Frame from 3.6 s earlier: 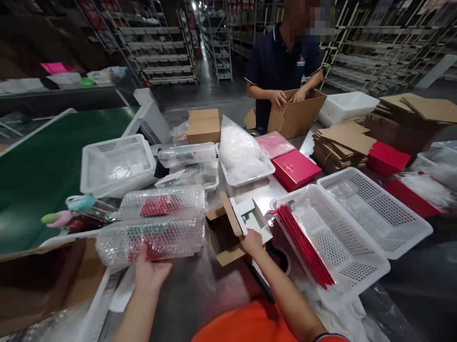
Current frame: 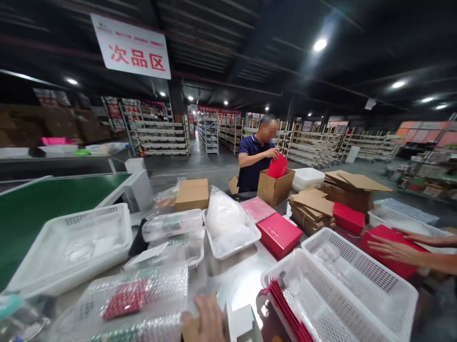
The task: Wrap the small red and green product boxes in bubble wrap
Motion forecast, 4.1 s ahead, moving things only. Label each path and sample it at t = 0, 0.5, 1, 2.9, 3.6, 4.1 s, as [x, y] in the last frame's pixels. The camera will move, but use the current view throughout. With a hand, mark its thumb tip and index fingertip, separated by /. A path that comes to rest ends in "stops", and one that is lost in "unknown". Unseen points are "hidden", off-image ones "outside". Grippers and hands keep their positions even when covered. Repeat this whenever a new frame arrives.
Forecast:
bubble-wrapped bundle of red and green boxes: hidden hidden outside outside [121, 335] [200, 255]
bubble-wrapped bundle of red and green boxes: [127, 297] [127, 297] [99, 317] [180, 245] [193, 276] hidden

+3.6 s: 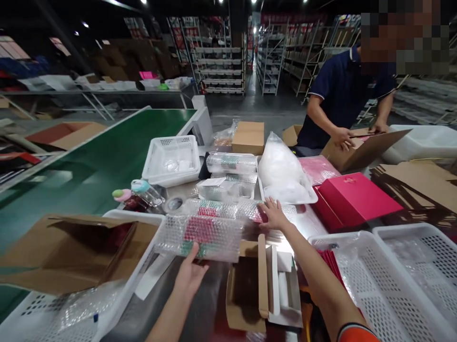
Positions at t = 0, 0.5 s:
bubble-wrapped bundle of red and green boxes: [200, 237] [258, 205]
left hand: [200, 245]/[200, 242] [264, 214]/[265, 214]
right hand: [261, 225]/[259, 204] [265, 224]/[253, 193]

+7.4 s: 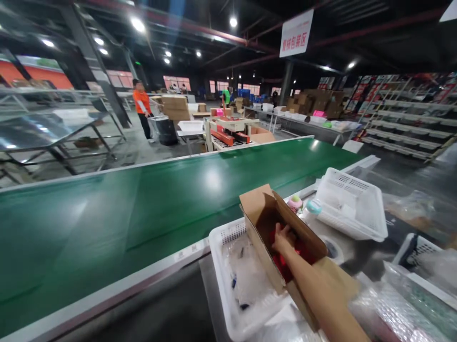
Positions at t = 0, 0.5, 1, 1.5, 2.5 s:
small red product box: hidden [353, 276] outside outside outside
right hand: [276, 247]/[276, 229] [357, 283]/[368, 247] outside outside unknown

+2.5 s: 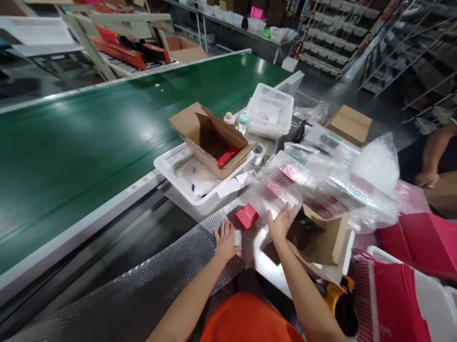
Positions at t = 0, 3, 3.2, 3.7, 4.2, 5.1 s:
long bubble wrap sheet: [186, 261] [210, 247] stops
small green product box: hidden [240, 254] [243, 259] [259, 270] [275, 281] [254, 273]
small green product box: hidden [321, 269] [296, 275] [285, 276] [288, 276] [257, 260]
left hand: [238, 247]/[232, 225] [238, 249]/[233, 240] [245, 254]/[237, 243] unknown

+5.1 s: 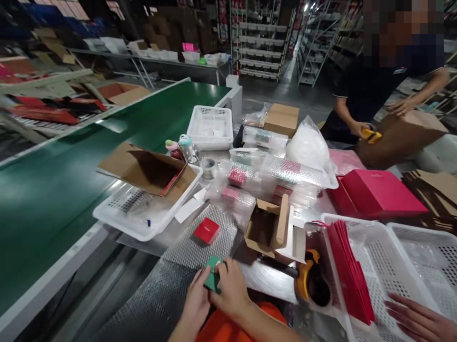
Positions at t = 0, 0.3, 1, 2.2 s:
bubble-wrapped bundle of red and green boxes: [294, 172] [294, 172] [294, 172] [276, 162]
long bubble wrap sheet: [175, 276] [175, 276] [142, 310] [200, 255]
small green product box: [211, 280] [222, 258] [199, 228] [205, 232]
small green product box: [214, 266] [228, 249] [205, 219] [209, 224]
left hand: [211, 266]/[212, 264] [198, 258]/[200, 255] [197, 261]/[200, 242] [197, 257]/[192, 253]
right hand: [213, 292]/[213, 273] [226, 264]/[231, 257] [202, 232]/[202, 224] [289, 177]/[290, 159]

